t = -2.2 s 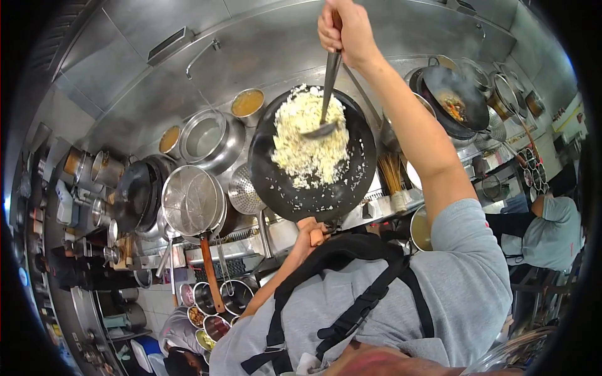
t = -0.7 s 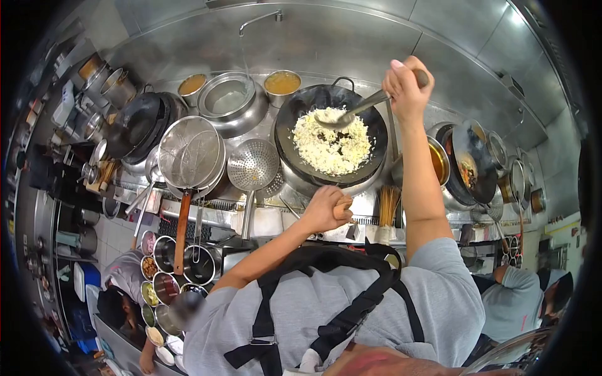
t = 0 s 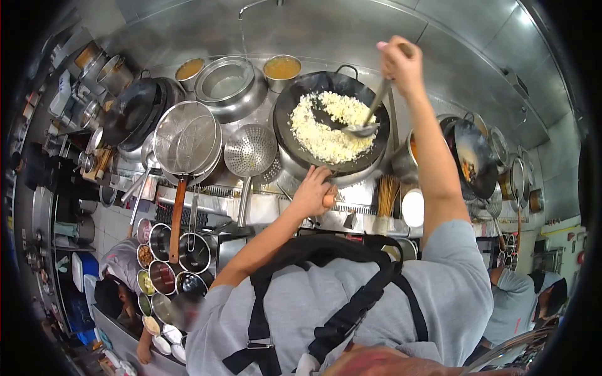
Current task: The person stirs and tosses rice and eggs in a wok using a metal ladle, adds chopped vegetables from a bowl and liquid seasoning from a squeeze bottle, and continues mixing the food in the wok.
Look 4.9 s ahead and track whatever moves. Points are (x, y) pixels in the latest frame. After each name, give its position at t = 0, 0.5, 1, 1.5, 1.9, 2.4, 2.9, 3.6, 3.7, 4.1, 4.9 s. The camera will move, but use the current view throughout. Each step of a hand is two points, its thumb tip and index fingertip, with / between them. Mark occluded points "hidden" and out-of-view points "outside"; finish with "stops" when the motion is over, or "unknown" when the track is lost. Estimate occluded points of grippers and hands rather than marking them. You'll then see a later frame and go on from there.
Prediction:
black wok with fried rice: (332, 124) (328, 120) (324, 118) (329, 116) (334, 116) (336, 120) (343, 135) (334, 131) (334, 125) stops
long metal ladle with wooden grip: (376, 102) (358, 116) (363, 100) (354, 100) (381, 108) (363, 103) (353, 100) (383, 108) (398, 97) (355, 93) (345, 152)
folded orange cloth: (328, 198) (325, 196) (325, 199) (325, 198) (303, 197) (319, 176) (313, 199) (310, 192) (315, 176) (315, 173) (282, 236)
left hand: (332, 203)/(329, 192) (330, 200)/(327, 189) (330, 199)/(328, 189) (330, 200)/(327, 189) (312, 192)/(311, 185) (324, 163)/(325, 165) (316, 187)/(320, 190) (313, 181)/(317, 187) (319, 165)/(319, 168) (320, 162)/(320, 164) (292, 232)/(293, 234)
right hand: (381, 45)/(395, 60) (381, 56)/(393, 74) (393, 58)/(400, 70) (389, 49)/(400, 65) (397, 55)/(407, 72) (412, 72)/(414, 88) (382, 38)/(390, 55) (436, 18)/(447, 39) (473, 8)/(481, 35) (382, 39)/(393, 58) (359, 259)/(358, 260)

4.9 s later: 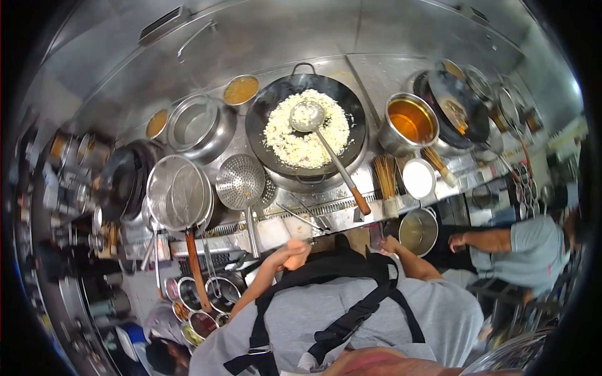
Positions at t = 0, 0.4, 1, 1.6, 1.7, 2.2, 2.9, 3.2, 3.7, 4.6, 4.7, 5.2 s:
black wok with fried rice: (307, 126) (307, 126) (307, 126) (307, 126) (307, 126) (307, 126) (307, 126) (307, 126) (308, 126) (309, 140) (307, 151) (311, 147)
long metal ladle with wooden grip: (326, 150) (326, 150) (326, 150) (326, 150) (326, 150) (326, 150) (326, 150) (326, 147) (319, 112) (317, 102) (326, 92) (328, 97)
folded orange cloth: (296, 254) (291, 312) (305, 323) (297, 309) (294, 295) (293, 239) (277, 237) (290, 208) (308, 187) (307, 214) (304, 234) (305, 227)
left hand: (303, 248)/(307, 248) (303, 309)/(294, 315) (308, 314)/(302, 320) (304, 300)/(302, 306) (304, 290)/(298, 293) (307, 251)/(303, 235) (288, 247)/(289, 228) (295, 204)/(296, 199) (308, 173)/(309, 174) (306, 203)/(308, 204) (308, 219)/(308, 221) (307, 215)/(308, 214)
right hand: (380, 245)/(379, 246) (371, 224)/(371, 227) (357, 217)/(359, 221) (370, 224)/(373, 229) (377, 236)/(382, 238) (420, 359)/(383, 357) (362, 361)/(320, 342) (356, 208)/(358, 177) (325, 89)/(335, 101) (322, 37)/(329, 53) (336, 4)/(342, 21) outside/(335, 13)

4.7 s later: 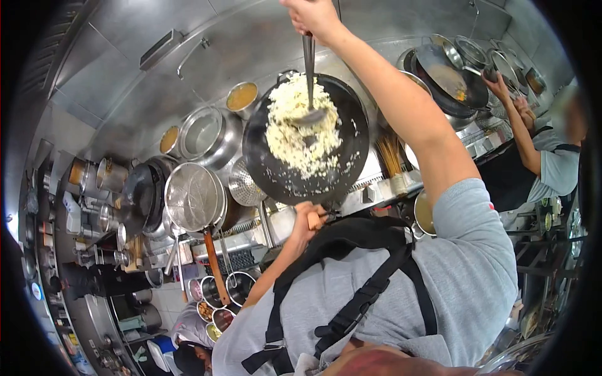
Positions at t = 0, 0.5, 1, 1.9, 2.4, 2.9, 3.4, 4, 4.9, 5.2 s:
black wok with fried rice: (306, 139) (309, 135) (309, 129) (305, 127) (305, 125) (308, 128) (309, 133) stops
long metal ladle with wooden grip: (309, 80) (311, 84) (315, 89) (313, 105) (305, 111) (307, 103) (303, 90) (319, 80) (314, 89) (307, 86)
folded orange cloth: (311, 217) (311, 210) (312, 194) (314, 181) (314, 178) (316, 189) (315, 203) (310, 211) (312, 214) (312, 209)
left hand: (313, 202)/(314, 204) (311, 198)/(312, 197) (312, 185)/(312, 184) (311, 169)/(314, 171) (310, 165)/(315, 168) (313, 173)/(317, 176) (311, 189)/(317, 191) (312, 199)/(312, 199) (313, 202)/(316, 201) (309, 196)/(313, 196)
right hand: (283, 1)/(292, 13) outside/(281, 8) (269, 5)/(284, 18) (264, 31)/(278, 42) (265, 54)/(277, 63) (272, 44)/(283, 54) (280, 34)/(292, 44) outside/(303, 6) outside/(274, 12) (274, 29)/(290, 42)

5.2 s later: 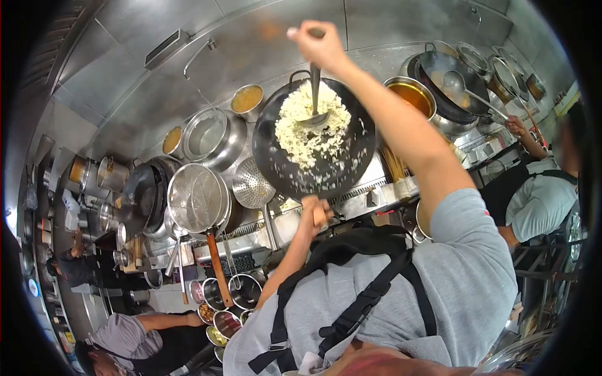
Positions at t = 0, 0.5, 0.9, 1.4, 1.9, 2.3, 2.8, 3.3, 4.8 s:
black wok with fried rice: (314, 140) (314, 141) (309, 129) (293, 125) (297, 125) (298, 125) (306, 142) (310, 138) (309, 128)
long metal ladle with wooden grip: (315, 90) (316, 85) (306, 95) (320, 81) (301, 101) (305, 96) (323, 90) (315, 91) (307, 115)
folded orange cloth: (318, 212) (322, 220) (323, 199) (315, 172) (318, 173) (316, 172) (321, 206) (315, 207) (318, 183)
left hand: (314, 199)/(319, 199) (323, 208)/(329, 208) (321, 188)/(324, 188) (312, 158)/(316, 164) (316, 162)/(317, 163) (318, 165)/(320, 168) (319, 190)/(322, 191) (312, 193)/(315, 194) (314, 172)/(316, 174)
right hand: (289, 33)/(305, 46) (302, 18)/(317, 31) (298, 44)/(310, 57) outside/(365, 0) (288, 58)/(302, 64) (299, 57)/(313, 66) outside/(326, 19) outside/(301, 20) (295, 49)/(298, 67)

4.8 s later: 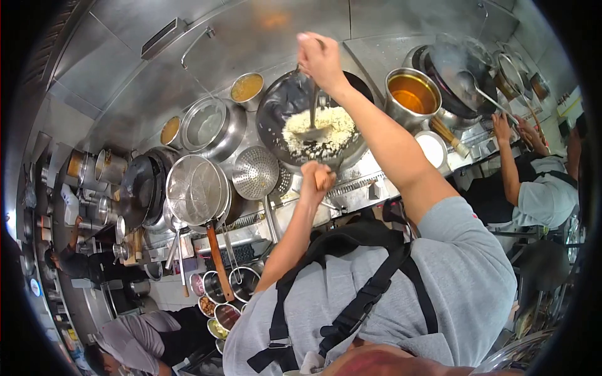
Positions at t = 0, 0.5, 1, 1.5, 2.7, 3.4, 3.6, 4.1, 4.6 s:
black wok with fried rice: (314, 121) (299, 115) (302, 114) (302, 114) (308, 120) (321, 130) (321, 132) (317, 137) (315, 139)
long metal ladle with wooden grip: (313, 108) (324, 67) (288, 99) (307, 96) (310, 104) (340, 95) (327, 98) (331, 78) (331, 87)
folded orange cloth: (321, 176) (315, 166) (308, 225) (289, 227) (319, 167) (322, 196) (320, 199) (319, 213) (316, 216)
left hand: (317, 165)/(319, 167) (315, 153)/(318, 157) (298, 208)/(314, 211) (283, 219)/(292, 214) (318, 156)/(319, 156) (320, 186)/(322, 185) (321, 188)/(321, 188) (320, 201)/(321, 200) (320, 203)/(322, 203)
right hand: (301, 37)/(304, 57) outside (308, 47)/(312, 64) (308, 40)/(314, 57) (322, 36)/(324, 54) outside/(333, 15) (314, 30)/(326, 47) (317, 7)/(330, 23) outside/(320, 1)

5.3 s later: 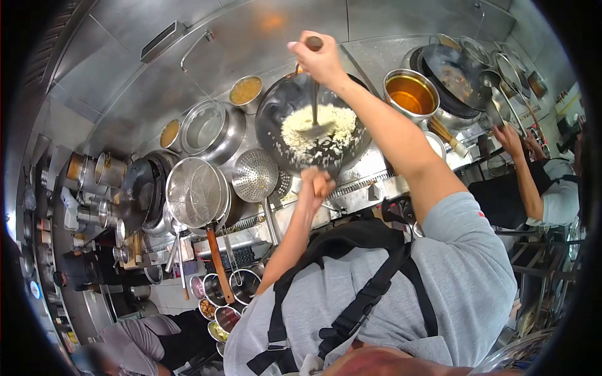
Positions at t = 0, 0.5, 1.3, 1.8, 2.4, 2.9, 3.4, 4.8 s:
black wok with fried rice: (314, 125) (312, 121) (296, 120) (296, 118) (302, 127) (314, 137) (312, 138) (305, 134)
long metal ladle with wooden grip: (314, 102) (308, 98) (298, 95) (285, 74) (316, 88) (327, 70) (335, 73) (328, 87)
folded orange cloth: (319, 183) (322, 188) (317, 165) (315, 165) (320, 181) (321, 218) (316, 219) (323, 204)
left hand: (316, 168)/(320, 171) (318, 177)/(323, 180) (316, 156)/(319, 157) (316, 156)/(318, 157) (315, 169)/(316, 172) (319, 205)/(326, 206) (317, 204)/(321, 207) (323, 192)/(329, 193)
right hand: (288, 42)/(297, 50) (296, 37)/(310, 49) (304, 34)/(320, 44) (290, 35)/(306, 45) (307, 34)/(325, 47) outside/(337, 10) outside/(344, 1) (317, 9)/(338, 21)

